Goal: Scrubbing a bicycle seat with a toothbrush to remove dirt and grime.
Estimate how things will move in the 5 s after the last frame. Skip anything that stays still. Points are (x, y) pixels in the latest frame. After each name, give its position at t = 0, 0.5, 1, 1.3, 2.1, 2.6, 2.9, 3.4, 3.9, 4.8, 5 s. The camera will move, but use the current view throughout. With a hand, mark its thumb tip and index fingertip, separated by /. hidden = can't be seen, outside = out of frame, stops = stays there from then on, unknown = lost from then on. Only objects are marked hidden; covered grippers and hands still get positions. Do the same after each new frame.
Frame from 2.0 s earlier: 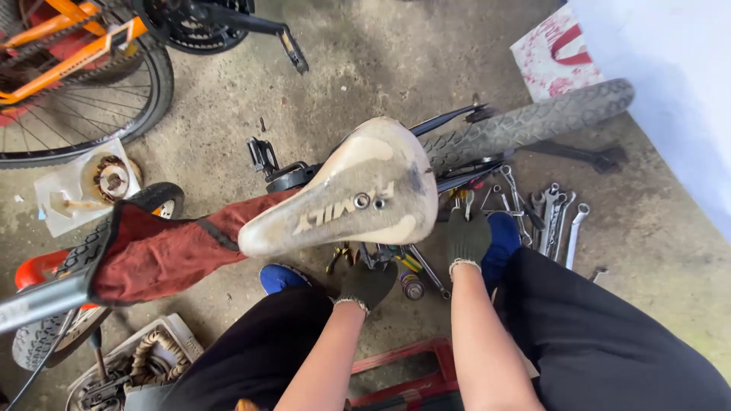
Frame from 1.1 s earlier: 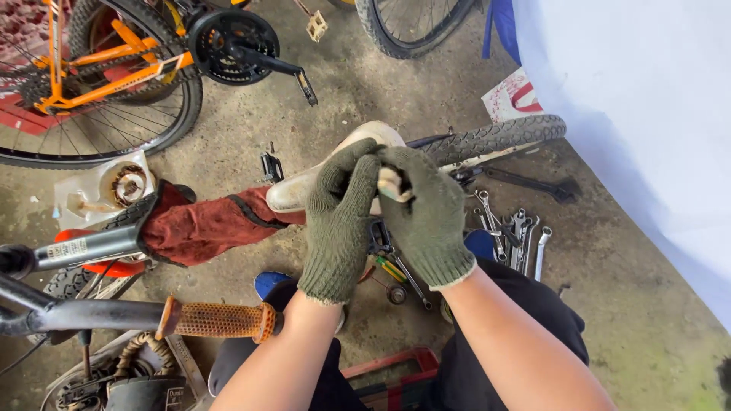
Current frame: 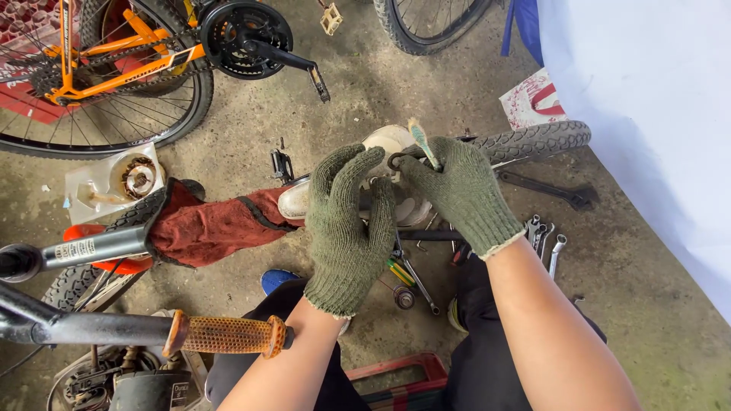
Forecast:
white and teal toothbrush: (425, 146) (426, 146) (433, 138) (421, 131) (410, 206) (399, 202) (396, 198) (423, 290) (436, 269) (415, 263) (431, 246)
small silver nut: (394, 180) (394, 180) (394, 180) (394, 180) hidden hidden hidden (383, 293) (382, 284) (381, 263) (387, 243)
left hand: (403, 195)/(389, 149) (397, 210)/(393, 168) (377, 193)/(390, 159) (396, 208)/(392, 165) (379, 293)/(388, 243) (393, 280)/(400, 254) (385, 288)/(398, 270) (379, 310)/(376, 278) (403, 274)/(411, 251) (389, 247)/(390, 228) (404, 238)/(394, 217)
right hand: (398, 159)/(409, 156) (408, 156)/(410, 144) (420, 154)/(428, 145) (409, 164)/(424, 136) (387, 204)/(389, 183) (394, 204)/(391, 181) (392, 194)/(392, 171) (398, 274)/(387, 263) (415, 252)/(407, 252) (399, 246)/(404, 226) (428, 233)/(424, 206)

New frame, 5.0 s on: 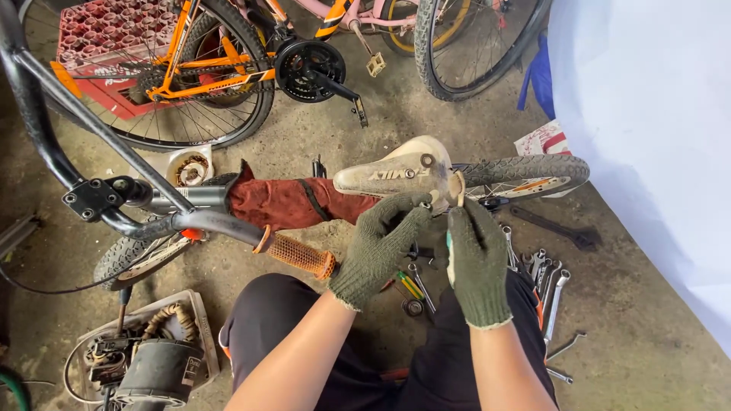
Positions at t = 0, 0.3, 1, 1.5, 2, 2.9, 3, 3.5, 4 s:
white and teal toothbrush: (453, 228) (436, 218) (440, 210) (430, 216) (428, 220) (429, 222) (430, 222) (428, 225) (436, 217)
left hand: (435, 212)/(427, 201) (419, 212)/(420, 197) (419, 208)/(434, 199) (422, 196)/(414, 204) (408, 195)/(414, 204) (424, 194)/(418, 200) (415, 201)/(414, 214) (407, 197)/(417, 207) (424, 204)/(426, 225)
right hand: (453, 216)/(450, 198) (435, 230)/(438, 208) (422, 236)/(444, 197) (423, 234)/(442, 200) (420, 241)/(433, 206) (421, 241)/(433, 205) (421, 241)/(433, 207) (421, 244)/(431, 210) (430, 237)/(440, 203)

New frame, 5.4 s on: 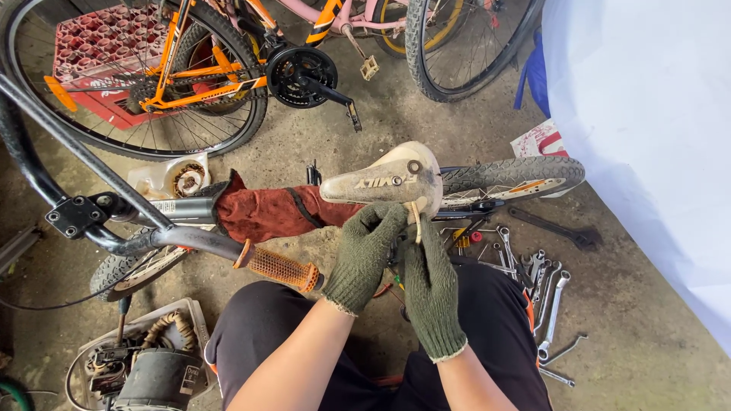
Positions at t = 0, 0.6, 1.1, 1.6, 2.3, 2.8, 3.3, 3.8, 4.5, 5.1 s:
white and teal toothbrush: (418, 231) (435, 225) (454, 239) (442, 244) (443, 235) (452, 235) (448, 240) (423, 237) (424, 220) (435, 201)
left hand: (407, 209)/(406, 218) (414, 212)/(409, 209) (417, 218)/(431, 221) (416, 218)/(429, 217) (429, 226)/(430, 229) (438, 224)/(431, 211) (413, 221)/(405, 196) (409, 229)/(403, 211) (401, 217)/(393, 193) (424, 189)/(415, 167)
right hand: (405, 256)/(412, 227) (405, 251)/(411, 225) (435, 241)/(442, 216) (431, 248)/(434, 232) (435, 237)/(447, 215) (433, 236)/(449, 214) (441, 244)/(454, 225) (424, 256)/(438, 238) (434, 245)/(457, 220) (426, 238)/(439, 208)

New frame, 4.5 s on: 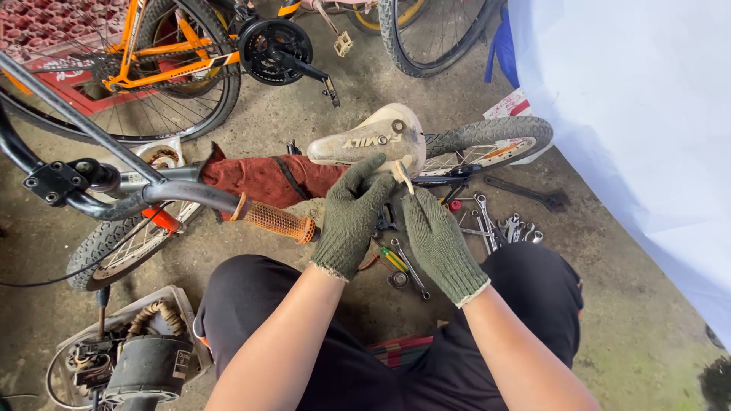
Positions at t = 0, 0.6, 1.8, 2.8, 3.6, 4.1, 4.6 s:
white and teal toothbrush: (409, 187) (418, 168) (419, 180) (407, 182) (410, 176) (403, 185) (409, 182)
left hand: (390, 176)/(381, 155) (411, 147)/(400, 129) (402, 158)/(391, 141) (393, 157)/(384, 143) (400, 161)/(388, 146) (396, 153)/(386, 139) (402, 160)/(386, 145)
right hand: (419, 211)/(440, 185) (412, 204)/(423, 174) (409, 216)/(410, 185) (402, 215)/(401, 187) (410, 213)/(407, 187) (403, 223)/(398, 199) (391, 219)/(403, 186)

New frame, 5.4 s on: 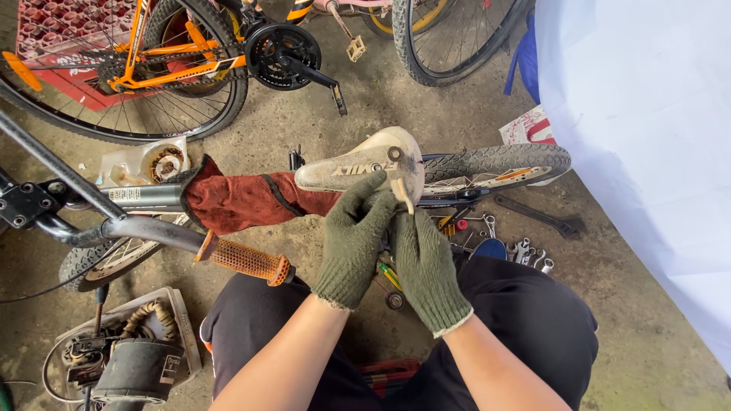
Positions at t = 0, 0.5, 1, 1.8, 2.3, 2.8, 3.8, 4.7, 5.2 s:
white and teal toothbrush: (408, 203) (406, 212) (414, 200) (404, 209) (407, 206) (412, 197) (412, 200) (439, 213) (436, 211)
left hand: (391, 194)/(380, 176) (387, 186)/(376, 167) (401, 193)/(392, 175) (386, 191)/(375, 171) (388, 188)/(380, 172) (398, 194)/(388, 176) (397, 191)/(388, 173) (423, 206)/(422, 188) (428, 202)/(425, 196)
right hand: (398, 248)/(396, 221) (398, 253)/(396, 226) (403, 242)/(401, 216) (388, 251)/(399, 221) (388, 235)/(404, 210) (387, 235)/(403, 205) (389, 228)/(389, 219) (415, 211)/(423, 197) (393, 229)/(421, 192)

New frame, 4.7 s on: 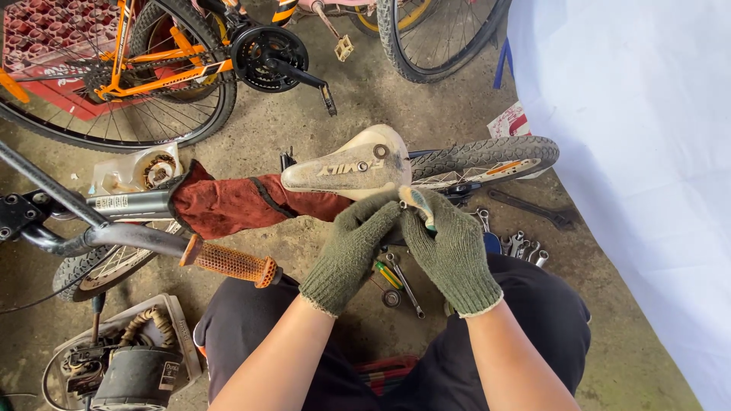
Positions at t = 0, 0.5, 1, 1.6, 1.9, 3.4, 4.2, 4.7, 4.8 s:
white and teal toothbrush: (425, 212) (425, 210) (405, 205) (407, 201) (403, 201) (405, 195) (406, 204) (414, 199) (417, 188)
small silver nut: (403, 204) (398, 200) (379, 190) hidden hidden hidden hidden (356, 174) (354, 176)
left hand: (409, 206)/(408, 188) (414, 202)/(411, 195) (380, 193)/(388, 188) (380, 191)/(389, 191) (377, 185)/(380, 181) (383, 197)/(396, 198) (384, 191)/(378, 180) (352, 180)/(362, 173) (336, 185)/(356, 177)
right hand: (401, 211)/(410, 197) (383, 230)/(409, 192) (401, 244)/(406, 207) (414, 251)/(407, 219) (417, 236)/(408, 219) (419, 225)/(407, 212) (417, 241)/(409, 219) (400, 217)/(394, 212) (389, 222)/(403, 181)

